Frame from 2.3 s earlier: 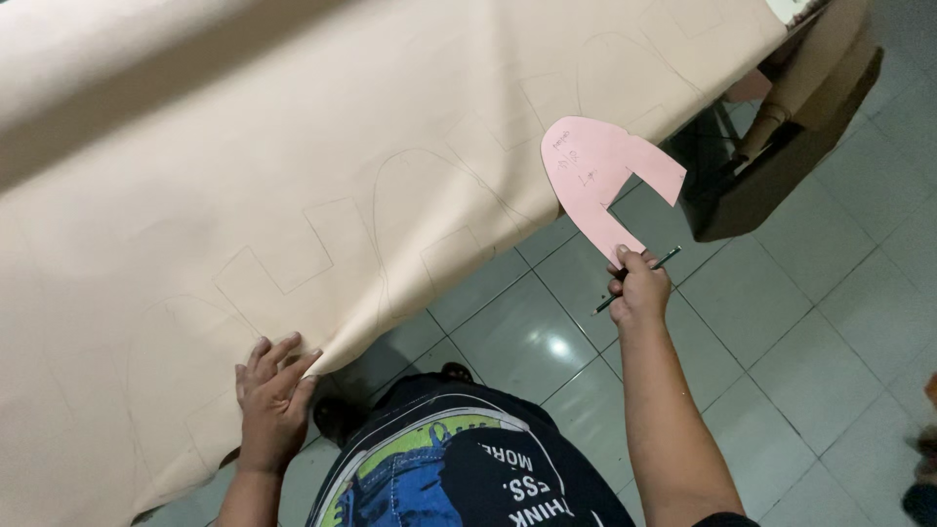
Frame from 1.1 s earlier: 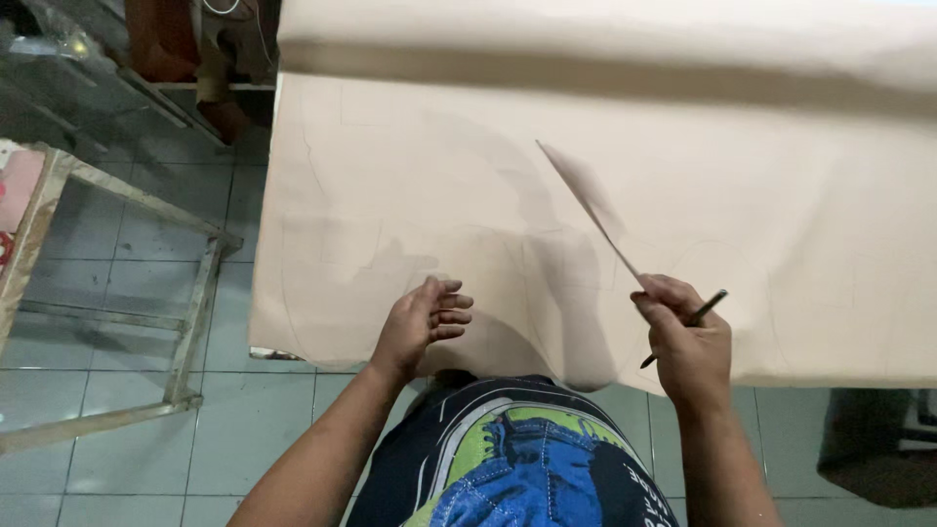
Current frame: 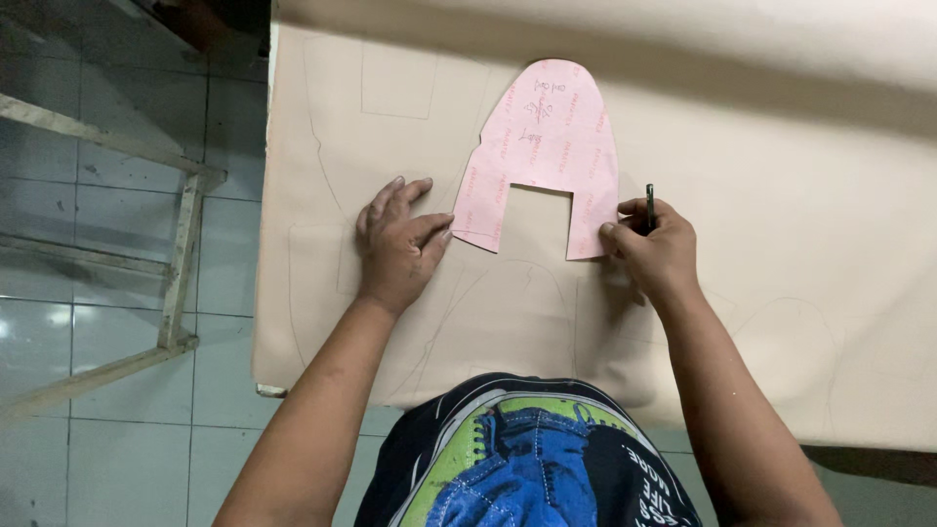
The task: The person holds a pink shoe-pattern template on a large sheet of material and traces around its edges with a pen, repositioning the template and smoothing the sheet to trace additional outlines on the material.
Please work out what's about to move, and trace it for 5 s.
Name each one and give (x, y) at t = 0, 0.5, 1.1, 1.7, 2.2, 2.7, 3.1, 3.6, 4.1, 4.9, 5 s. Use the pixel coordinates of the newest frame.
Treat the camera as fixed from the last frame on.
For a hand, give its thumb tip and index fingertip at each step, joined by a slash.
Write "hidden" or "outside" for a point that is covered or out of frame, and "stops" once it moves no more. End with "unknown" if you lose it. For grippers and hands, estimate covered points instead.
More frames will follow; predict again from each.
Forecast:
pink shoe-pattern template: (545, 146) (542, 151) (546, 159) (544, 163) (542, 165) stops
left hand: (448, 234)/(449, 223) (447, 238)/(446, 225) (445, 245)/(449, 235) (442, 251)/(451, 225) (441, 249)/(452, 227) (440, 251)/(452, 228) (434, 248)/(451, 231) (442, 256)/(448, 230) stops
right hand: (608, 226)/(620, 213) (603, 233)/(616, 223) (606, 241)/(618, 233) (607, 241)/(618, 236) stops

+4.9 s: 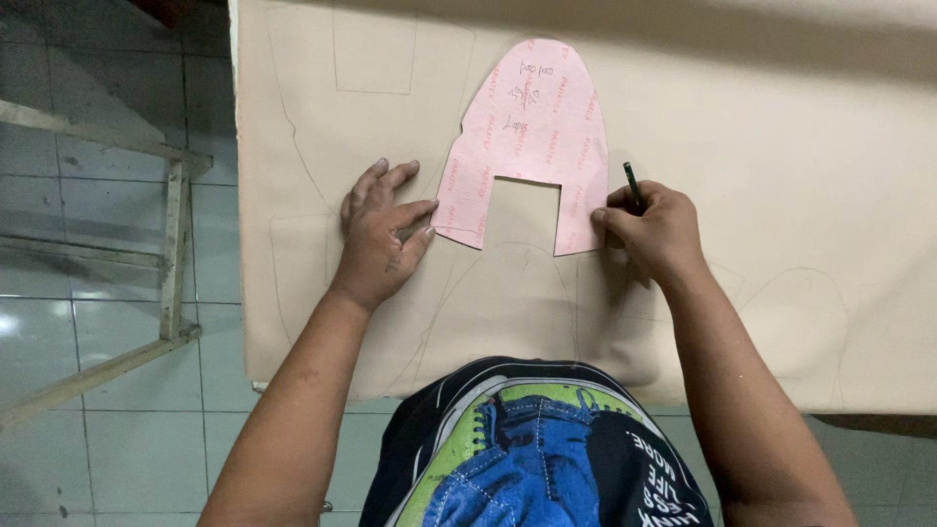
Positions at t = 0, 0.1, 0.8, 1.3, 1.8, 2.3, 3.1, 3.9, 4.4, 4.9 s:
dark green pen: (637, 201) (637, 201) (635, 200) (635, 201) (635, 199) (636, 196) (633, 197) (604, 85) (611, 85) (602, 104)
left hand: (431, 235)/(437, 208) (431, 236)/(437, 211) (425, 244)/(450, 210) (427, 237)/(449, 210) (432, 232)/(449, 212) (436, 232)/(450, 212) (563, 246)/(550, 181) (569, 259)/(563, 180) (564, 258)/(564, 183) (524, 234)/(518, 178)
right hand: (600, 213)/(611, 209) (600, 213)/(609, 209) (601, 215)/(610, 210) (599, 213)/(608, 209) (601, 212)/(609, 208) (600, 210)/(607, 207) (599, 215)/(613, 216) (554, 116)/(584, 57) (563, 119)/(595, 88) (562, 161)/(597, 78)

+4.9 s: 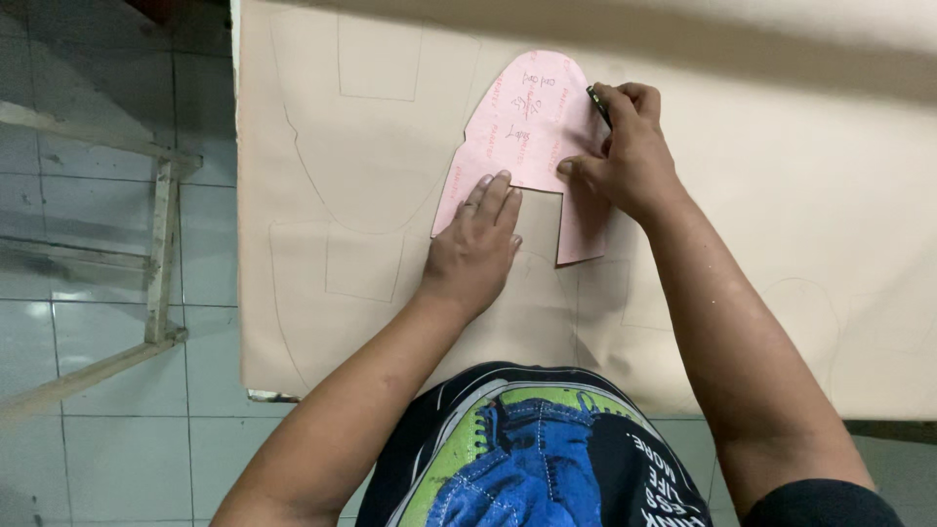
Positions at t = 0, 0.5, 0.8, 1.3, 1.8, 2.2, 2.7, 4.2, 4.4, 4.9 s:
dark green pen: (603, 111) (457, 185) (444, 195) (494, 70) (617, 44) (663, 233) (639, 287) (542, 210) (537, 225) (523, 280)
left hand: (525, 239)/(519, 183) (572, 240)/(556, 189) (571, 220)/(560, 184) (569, 254)/(564, 143) (565, 258)/(576, 131) (566, 263)/(573, 134) (560, 262)/(564, 136) (488, 162)/(546, 138) (480, 174)/(542, 142) (480, 169)/(545, 135)
right hand: (563, 167)/(598, 85) (443, 203)/(447, 198) (430, 209)/(439, 204) (472, 80)/(487, 77) (587, 33)/(599, 32) (641, 229)/(647, 223) (617, 282)/(623, 274) (520, 208)/(526, 197) (512, 221)/(515, 209) (505, 284)/(508, 273)

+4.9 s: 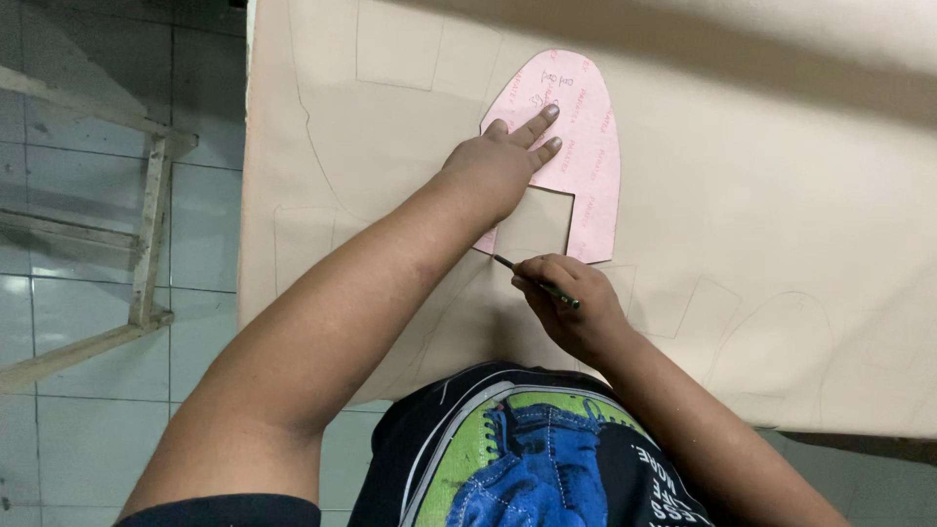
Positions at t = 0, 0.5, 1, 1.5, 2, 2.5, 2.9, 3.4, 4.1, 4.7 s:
pink shoe-pattern template: (548, 148) (548, 148) (558, 144) (725, 208) (685, 204) (696, 213) (707, 210) (695, 208) stops
dark green pen: (536, 281) (510, 277) (584, 248) (733, 257) (744, 247) (740, 255) (740, 250) (726, 250) stops
left hand: (496, 167)/(563, 137) (469, 214)/(555, 143) (486, 219)/(500, 120) (541, 188)/(553, 175) (590, 187)/(595, 114) (613, 157)/(626, 85) stops
right hand: (517, 284)/(522, 273) (495, 284)/(495, 267) (565, 241)/(559, 229) (748, 218)/(717, 211) (698, 253)/(717, 250) (694, 258)/(710, 265) (705, 258)/(712, 272) (696, 255)/(707, 273) stops

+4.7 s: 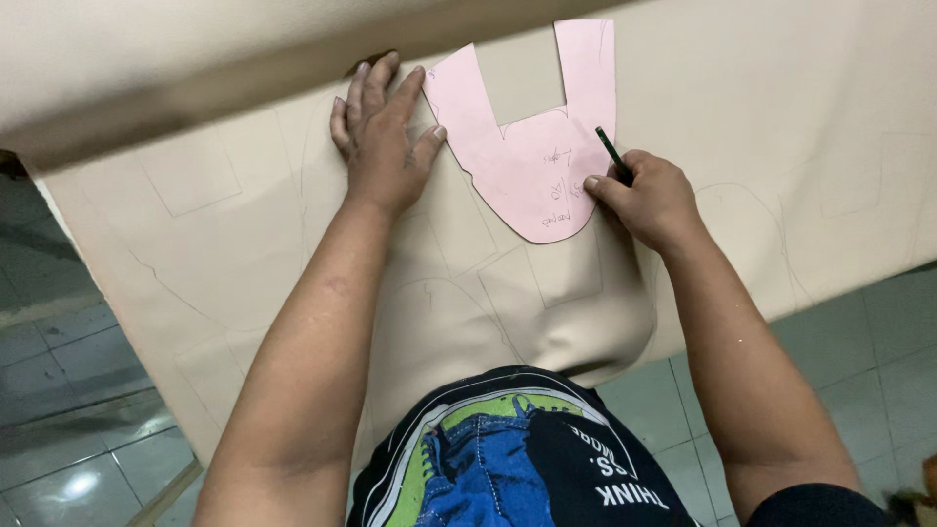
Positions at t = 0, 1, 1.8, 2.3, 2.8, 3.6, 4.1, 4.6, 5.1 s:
dark green pen: (618, 161) (614, 162) (513, 157) (469, 139) (425, 41) (512, 1) (580, 78) outside outside
left hand: (443, 134)/(422, 68) (449, 139)/(450, 96) (530, 237)/(512, 195) (521, 233)/(521, 194) (507, 196)/(502, 139) (515, 206)/(507, 130) (525, 189)/(534, 136) (525, 218)/(567, 128) (526, 219)/(566, 130)
right hand: (588, 183)/(614, 193) (587, 183)/(615, 192) (496, 173)/(500, 171) (456, 151)/(473, 150) (387, 45)/(402, 42) outside (558, 83)/(569, 85) outside outside

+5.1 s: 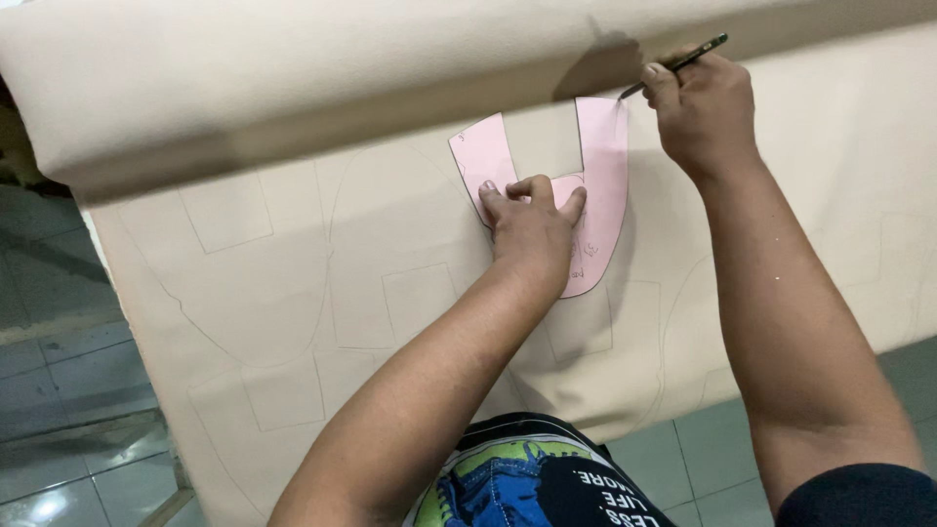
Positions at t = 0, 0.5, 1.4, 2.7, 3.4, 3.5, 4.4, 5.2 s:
dark green pen: (672, 67) (675, 219) (533, 260) (655, 364) (722, 403) (733, 411) (818, 378) (832, 328)
left hand: (537, 267)/(578, 185) (533, 263)/(576, 186) (491, 205)/(505, 206) outside unknown
right hand: (641, 58)/(645, 63) (654, 215)/(658, 212) (512, 256)/(518, 252) (639, 364)/(648, 361) (712, 406)/(717, 400) (723, 413)/(729, 404) (789, 371)/(787, 360) (810, 306)/(799, 298)

